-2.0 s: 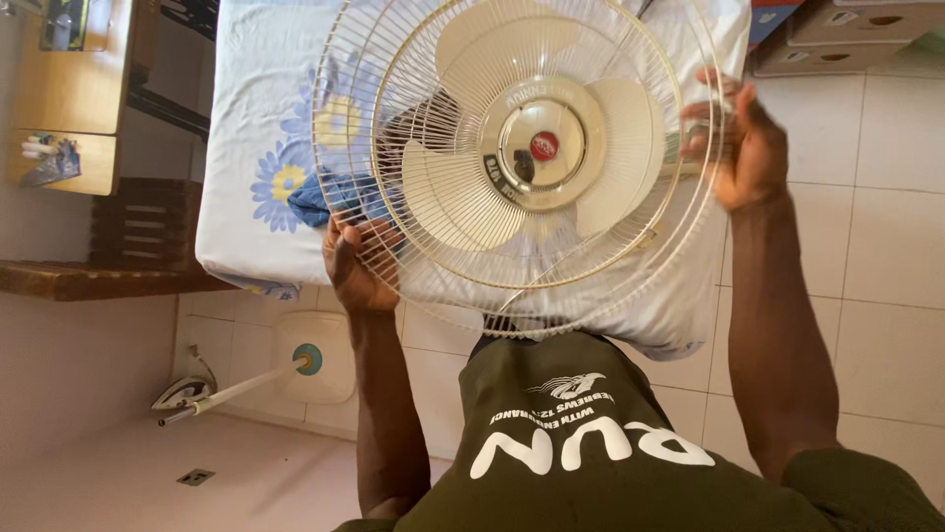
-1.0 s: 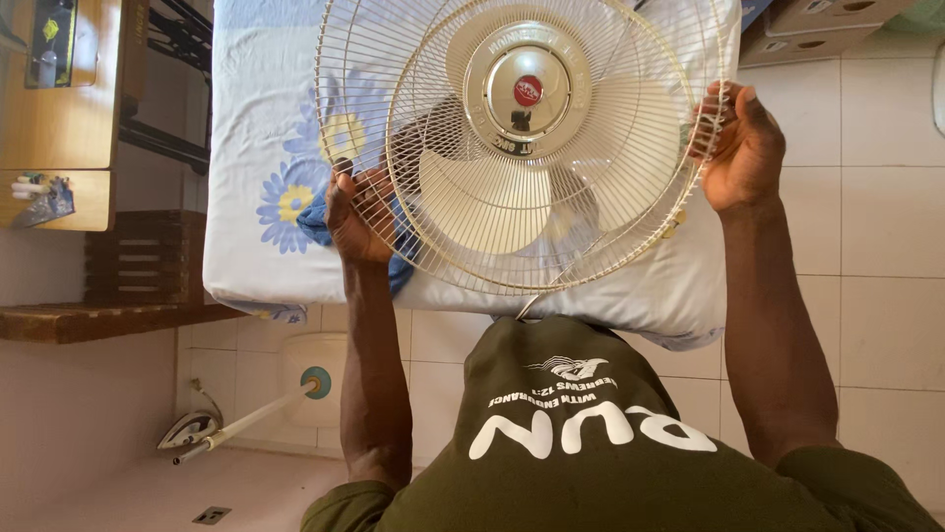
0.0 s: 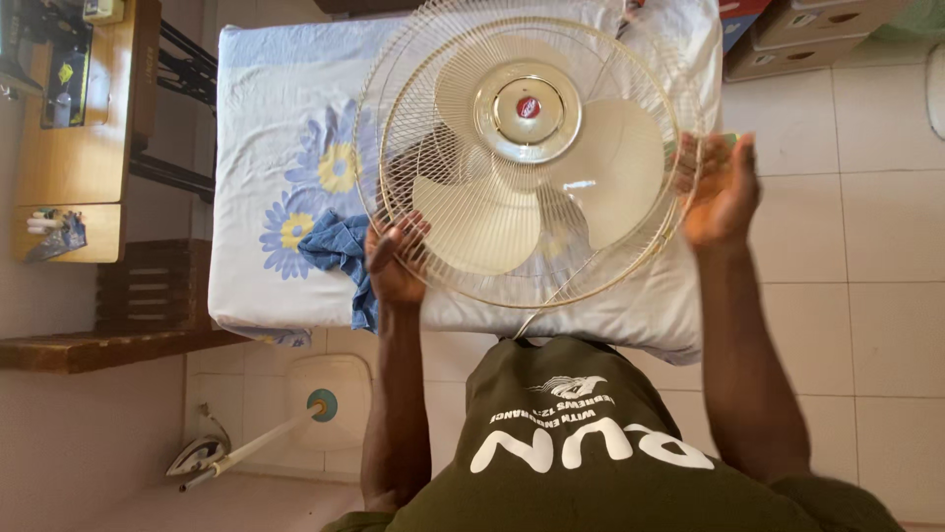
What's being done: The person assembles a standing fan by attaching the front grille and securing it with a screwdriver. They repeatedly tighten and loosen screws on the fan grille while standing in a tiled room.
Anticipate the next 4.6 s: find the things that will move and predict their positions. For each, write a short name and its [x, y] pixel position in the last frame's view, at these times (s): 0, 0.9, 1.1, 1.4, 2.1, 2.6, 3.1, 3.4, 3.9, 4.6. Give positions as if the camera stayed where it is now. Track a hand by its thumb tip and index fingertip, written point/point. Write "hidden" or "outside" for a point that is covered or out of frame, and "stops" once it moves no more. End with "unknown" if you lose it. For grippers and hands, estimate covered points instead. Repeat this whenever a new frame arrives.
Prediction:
round wire front fan grille with red badge: [529, 108] [564, 86] [570, 95] [540, 129] [504, 129] [528, 139] [529, 135] [531, 131] stops
left hand: [398, 228]/[392, 208] [393, 152]/[365, 131] [405, 164]/[375, 140] [405, 189]/[370, 170] [395, 178]/[350, 169] [423, 185]/[372, 184] [426, 181]/[376, 180] [427, 178]/[377, 177] [388, 189]/[379, 171] [396, 226]/[397, 204]
right hand: [752, 137]/[708, 136] [732, 58]/[735, 44] [730, 69]/[733, 56] [693, 112]/[703, 92] [672, 117]/[678, 87] [676, 129]/[680, 103] [674, 125]/[666, 109] [674, 122]/[675, 97] [674, 111]/[680, 89] [667, 110]/[663, 107]

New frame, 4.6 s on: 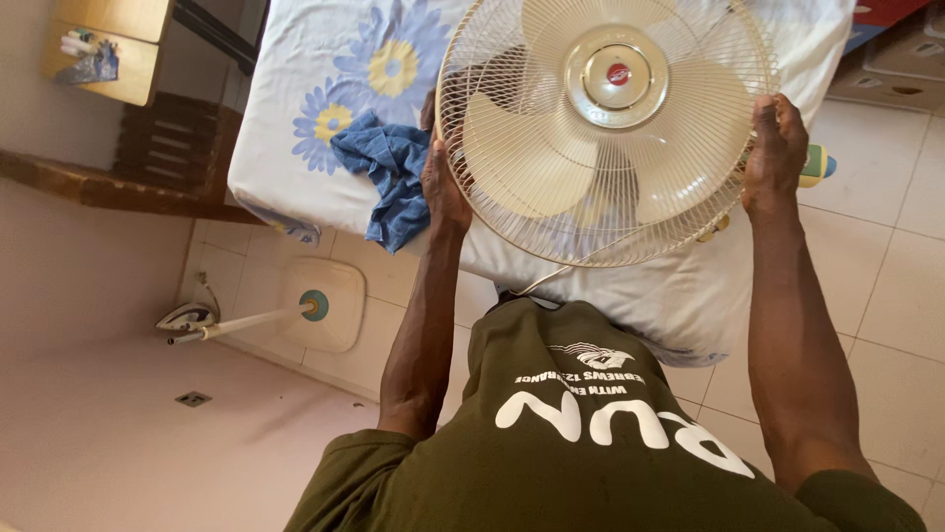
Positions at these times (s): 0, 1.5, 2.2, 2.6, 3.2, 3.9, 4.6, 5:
round wire front fan grille with red badge: [617, 77] [605, 94] [619, 97] [621, 101] [609, 94] [598, 118] [601, 107] [605, 90]
left hand: [438, 144]/[445, 123] [462, 85]/[466, 74] [452, 94]/[457, 77] [464, 98]/[445, 60] [456, 85]/[460, 68] outside/[475, 9] outside [647, 202]/[689, 142]
right hand: [765, 97]/[759, 95] [761, 80]/[757, 79] [766, 83]/[758, 86] [766, 83]/[754, 89] [762, 79]/[756, 89] outside unknown

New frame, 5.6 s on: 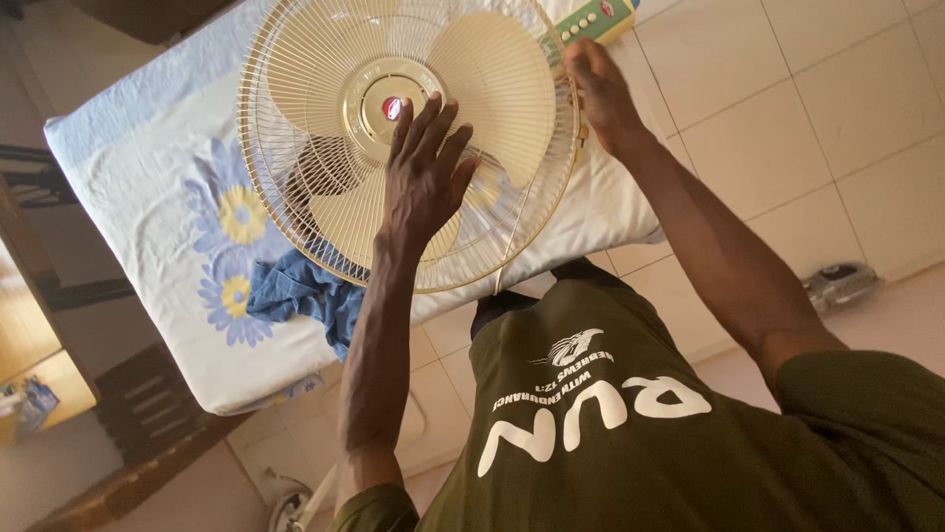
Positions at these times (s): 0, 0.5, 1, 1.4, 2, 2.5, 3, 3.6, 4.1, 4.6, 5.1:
round wire front fan grille with red badge: [390, 109] [392, 115] [391, 117] [395, 118] [402, 111] [398, 120] [388, 130] [445, 127] stops
fan head with cream blades and green control column: [416, 136] [416, 136] [416, 136] [416, 136] [416, 136] [429, 140] [428, 142] [458, 133] stops
left hand: [477, 164]/[468, 130] [479, 280]/[490, 241] [467, 269]/[469, 231] [413, 226]/[348, 179] [605, 261]/[610, 250] [634, 205]/[620, 189] [678, 151]/[651, 149] [646, 101]/[625, 103] outside/[612, 2] [635, 42]/[607, 75] [602, 86]/[583, 121]
right hand: [574, 54]/[566, 70] [525, 227]/[509, 225] [512, 227]/[503, 218] [532, 221]/[514, 214] [612, 230]/[611, 233] [559, 28]/[519, 67] [508, 7]/[489, 32] outside outside outside outside

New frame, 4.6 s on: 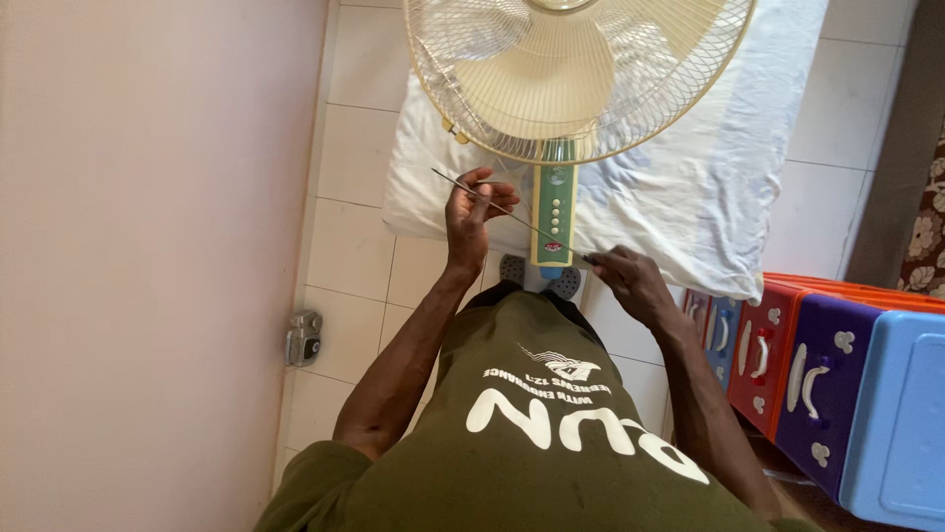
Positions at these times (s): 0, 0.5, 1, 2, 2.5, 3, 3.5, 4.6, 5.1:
long screwdriver with red and black handle: [543, 233] [550, 253] [543, 253] [542, 248] [532, 247] [534, 252] [543, 251] stops
left hand: [489, 184]/[491, 168] [489, 166]/[479, 145] [479, 161]/[474, 146] [466, 145]/[442, 115] [461, 141]/[443, 120] [461, 143]/[445, 120] [457, 140]/[444, 117] stops
right hand: [597, 268]/[590, 257] [591, 298]/[588, 287] [583, 295]/[582, 283] [587, 301]/[592, 281] [584, 307]/[602, 297] [588, 305]/[596, 298] [596, 300]/[610, 285] [600, 291]/[615, 281] [603, 293]/[618, 282]

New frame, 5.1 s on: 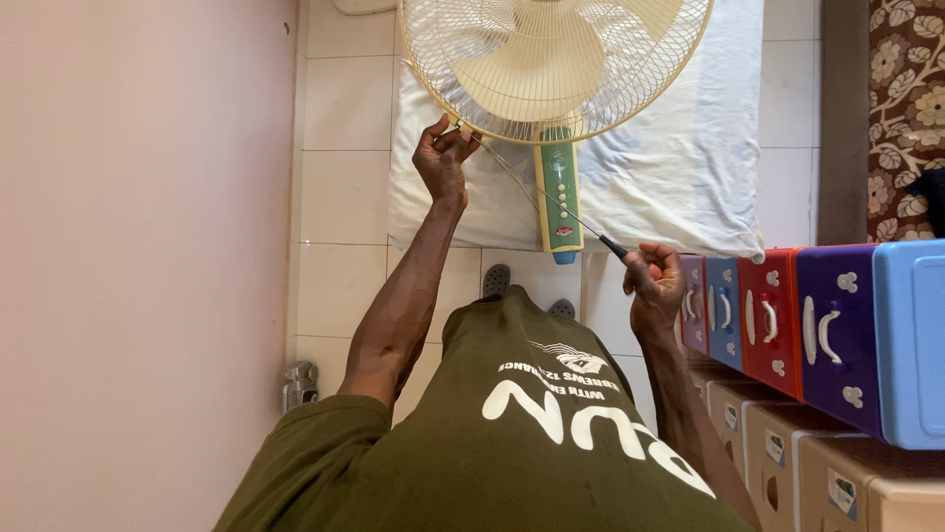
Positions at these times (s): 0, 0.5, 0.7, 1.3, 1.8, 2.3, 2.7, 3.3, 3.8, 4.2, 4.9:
round wire front fan grille with red badge: [551, 15] [551, 15] [551, 15] [551, 15] [551, 15] [551, 15] [551, 15] [551, 15] outside outside [546, 18]
fan head with cream blades and green control column: [548, 62] [548, 62] [548, 62] [548, 62] [548, 62] [548, 62] [548, 62] [548, 62] [554, 44] [548, 54] [547, 68]
long screwdriver with red and black handle: [573, 216] [570, 217] [569, 217] [568, 216] [572, 218] [569, 219] [565, 223] [649, 277] outside outside [565, 163]
left hand: [467, 130]/[452, 116] [466, 129]/[452, 117] [465, 129]/[452, 116] [465, 130]/[451, 116] [465, 130]/[452, 118] [465, 129]/[453, 117] [465, 128]/[451, 116] [403, 50]/[411, 69] outside outside [392, 77]/[395, 59]
right hand: [630, 257]/[640, 246] [629, 258]/[638, 249] [634, 252]/[639, 249] [630, 257]/[634, 251] [633, 255]/[641, 238] [619, 261]/[623, 247] [609, 262]/[606, 259] [691, 300]/[692, 298] [754, 36]/[745, 65] outside [583, 167]/[581, 168]

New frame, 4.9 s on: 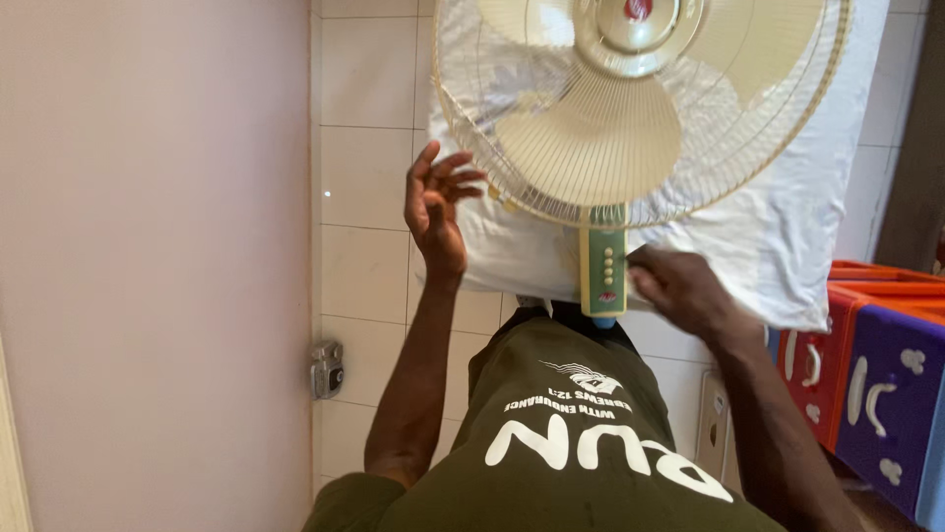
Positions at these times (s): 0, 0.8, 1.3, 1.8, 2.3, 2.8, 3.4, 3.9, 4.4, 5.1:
long screwdriver with red and black handle: [623, 257] [622, 318] [621, 310] [614, 317] [605, 329] [612, 326] stops
left hand: [434, 190]/[435, 149] [529, 228]/[527, 216] [524, 225]/[494, 199] [522, 218]/[489, 185] [517, 211]/[491, 186] [517, 215]/[494, 186] [510, 211]/[492, 185] stops
right hand: [645, 270]/[642, 263] [662, 365]/[660, 360] [664, 362]/[665, 347] [664, 373]/[667, 363] [649, 383]/[656, 379] [654, 388]/[668, 380] [664, 386]/[673, 379] [662, 386]/[682, 374] [669, 383]/[686, 369] [664, 384]/[683, 365]

